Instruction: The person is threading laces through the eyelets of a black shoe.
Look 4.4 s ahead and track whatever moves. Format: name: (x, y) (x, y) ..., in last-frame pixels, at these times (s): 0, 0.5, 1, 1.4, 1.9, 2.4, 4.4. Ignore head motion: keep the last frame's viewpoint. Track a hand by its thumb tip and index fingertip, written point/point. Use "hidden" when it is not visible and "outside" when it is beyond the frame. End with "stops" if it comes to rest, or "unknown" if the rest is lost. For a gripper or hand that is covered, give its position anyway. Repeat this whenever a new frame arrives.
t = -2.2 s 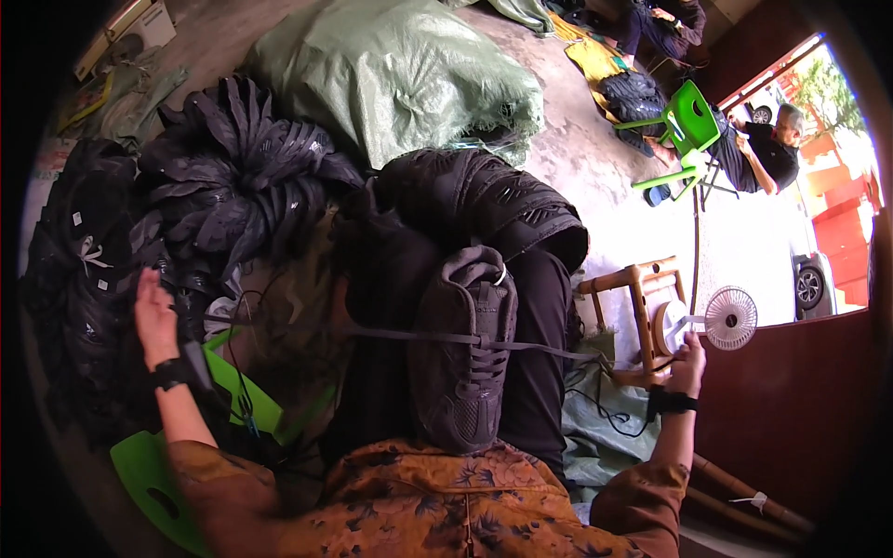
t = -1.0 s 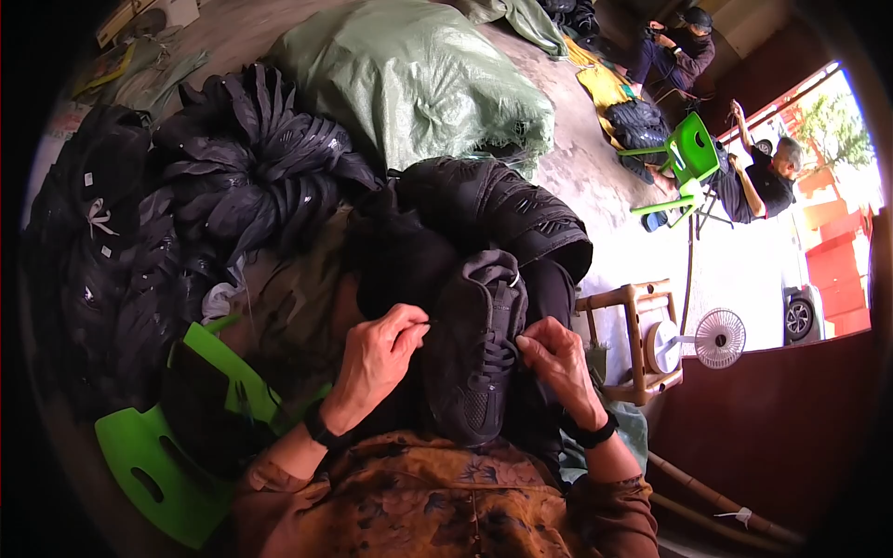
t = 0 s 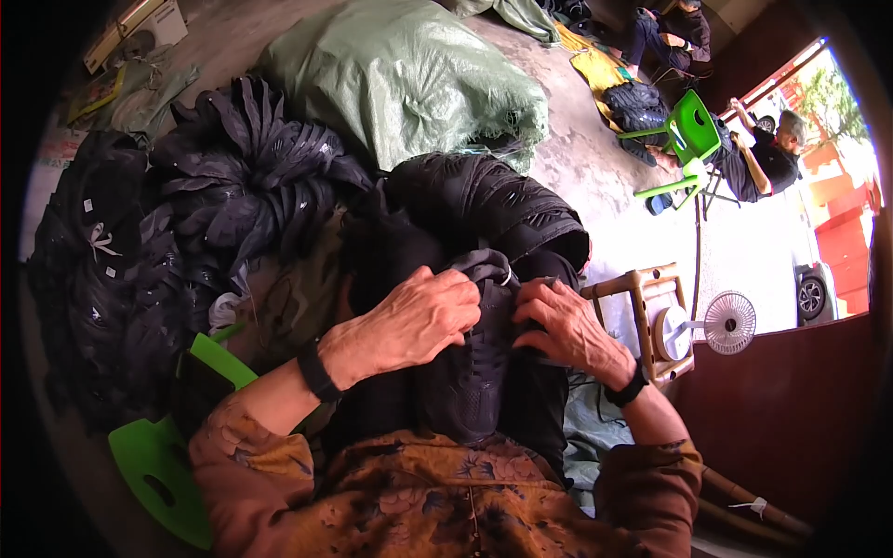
dark flat shoelace: (488, 349) (485, 349) (519, 333) (506, 337) (516, 348) (557, 307) (638, 306)
left hand: (457, 342)/(455, 331) (447, 345)/(450, 334) (443, 333)/(452, 331) (474, 345)/(480, 326) (479, 359)/(472, 364) (516, 356)/(541, 316) (564, 384)/(593, 316)
right hand: (520, 346)/(517, 318) (504, 346)/(507, 337) (785, 304)/(781, 300) (661, 306)/(662, 309) (539, 351)/(538, 353) (622, 247)/(613, 246) unknown

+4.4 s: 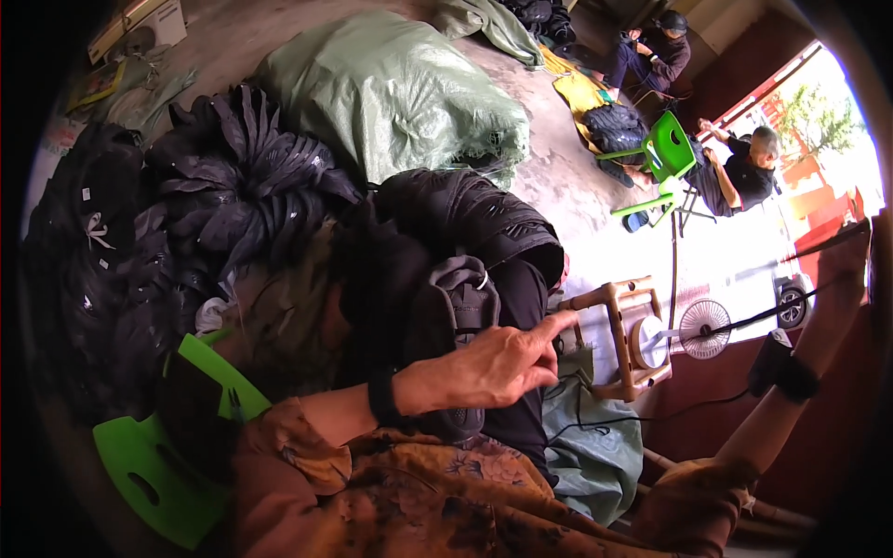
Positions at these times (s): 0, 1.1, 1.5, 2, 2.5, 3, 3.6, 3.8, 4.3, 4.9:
black laced shoe upper: (460, 332) (460, 332) (462, 338) (451, 341) (454, 343) (451, 347) (448, 355) (460, 356) (460, 358) (458, 347)
dark flat shoelace: (614, 304) (471, 338) (472, 339) (472, 343) (477, 342) (471, 347) (506, 319) (540, 291) (564, 306) (510, 311)
left hand: (548, 373)/(573, 309) (343, 278)/(348, 272) (431, 321)/(428, 313) (428, 338)/(428, 332) (445, 323)/(440, 325) (449, 336)/(445, 326) (472, 341)/(463, 326) (474, 334)/(476, 328) (495, 346)/(495, 334) (444, 332)/(464, 311)
right hand: (856, 258)/(853, 227) (518, 337)/(515, 341) (504, 334)/(505, 342) (497, 330)/(504, 335) (499, 327)/(506, 336) (501, 338)/(497, 308) (543, 268)/(533, 274) (603, 233)/(590, 235) (751, 184)/(750, 177) (571, 283)/(565, 278)

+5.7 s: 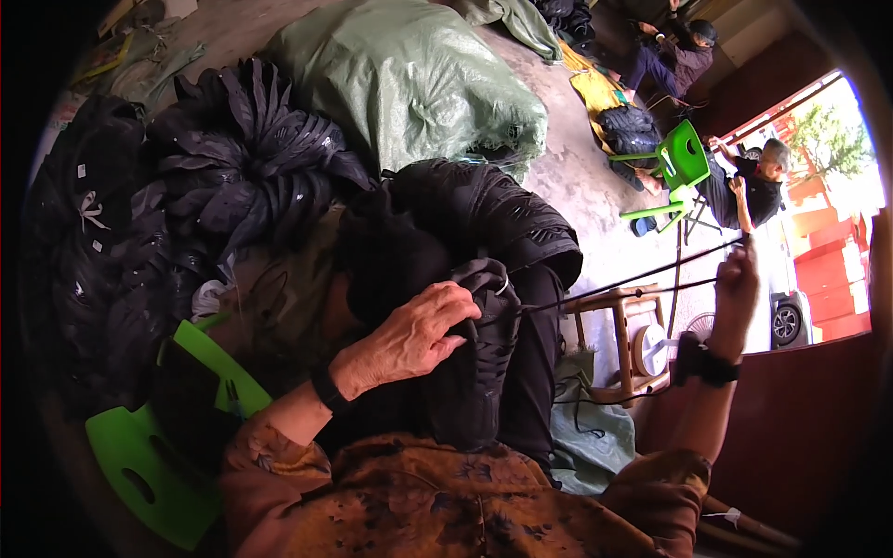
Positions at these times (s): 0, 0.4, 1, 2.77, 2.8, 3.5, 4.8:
dark flat shoelace: (544, 307) (561, 310) (480, 325) (478, 341) (481, 341) (500, 344) (509, 309)
left hand: (454, 340)/(478, 314) (451, 327)/(483, 306) (378, 217)/(396, 187) (446, 326)/(447, 320) (447, 324)/(446, 318) (470, 328)/(471, 325) (486, 337)/(476, 315)
right hand: (745, 247)/(738, 233) (802, 272)/(800, 247) (717, 303)/(713, 289) (511, 328)/(520, 327) (512, 325)/(519, 327) (511, 328)/(517, 333) (620, 281)/(616, 282)

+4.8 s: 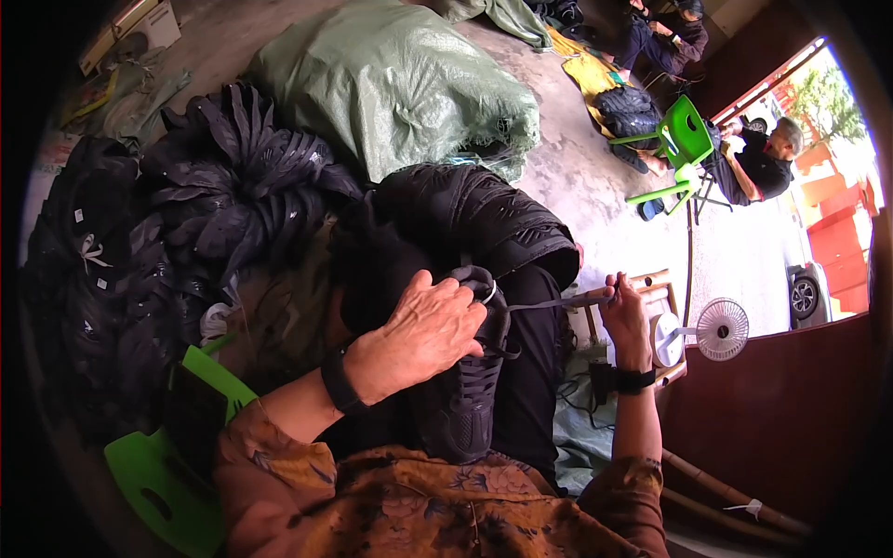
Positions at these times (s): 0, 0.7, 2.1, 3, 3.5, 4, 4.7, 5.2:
black laced shoe upper: (463, 377) (474, 376) (448, 372) (451, 373) (468, 354) (474, 338) hidden hidden
dark flat shoelace: (513, 310) (514, 310) (472, 343) (479, 333) (489, 324) (489, 324) hidden hidden
left hand: (476, 349)/(464, 327) (498, 382)/(493, 363) (435, 354)/(444, 327) (442, 320)/(452, 265) (511, 274)/(530, 205) (457, 218)/(481, 167) (421, 355)/(401, 340) (442, 348)/(452, 329)
right hand: (625, 275)/(620, 275) (611, 273)/(603, 273) (462, 344)/(456, 330) (543, 384)/(553, 354) (457, 452)/(438, 422) (464, 423)/(451, 391) (587, 262)/(574, 246) (583, 246)/(571, 250)

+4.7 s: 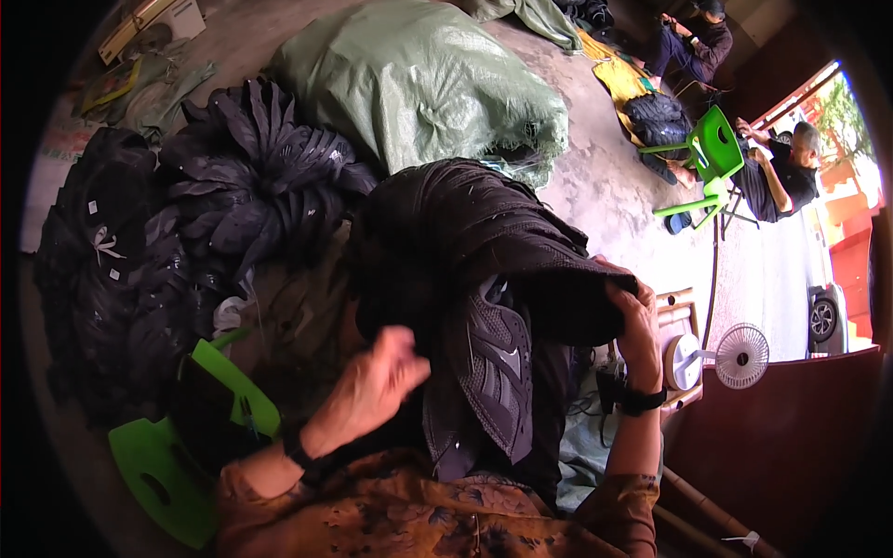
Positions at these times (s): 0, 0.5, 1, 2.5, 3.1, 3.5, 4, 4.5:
strung bundle of black shoe uppers: (486, 237) (484, 244) (485, 241) (534, 292) (529, 269) (546, 276) stops
black unlaced shoe upper: (491, 370) (496, 367) (488, 368) (603, 466) (482, 382) (487, 398) (489, 398) (483, 409)
left hand: (428, 371)/(409, 353) (449, 366)/(462, 346) (434, 382)/(448, 351) (563, 478)/(582, 448) (424, 367)/(426, 327) (470, 339)/(477, 302) (472, 338)/(475, 302) (475, 360)/(494, 335)
right hand: (609, 282)/(596, 264) (605, 265)/(593, 268) (574, 321)/(605, 326) (655, 345)/(636, 329) (519, 306)/(528, 305) (545, 338)/(528, 322) (541, 354)/(538, 318) (523, 380)/(524, 343)

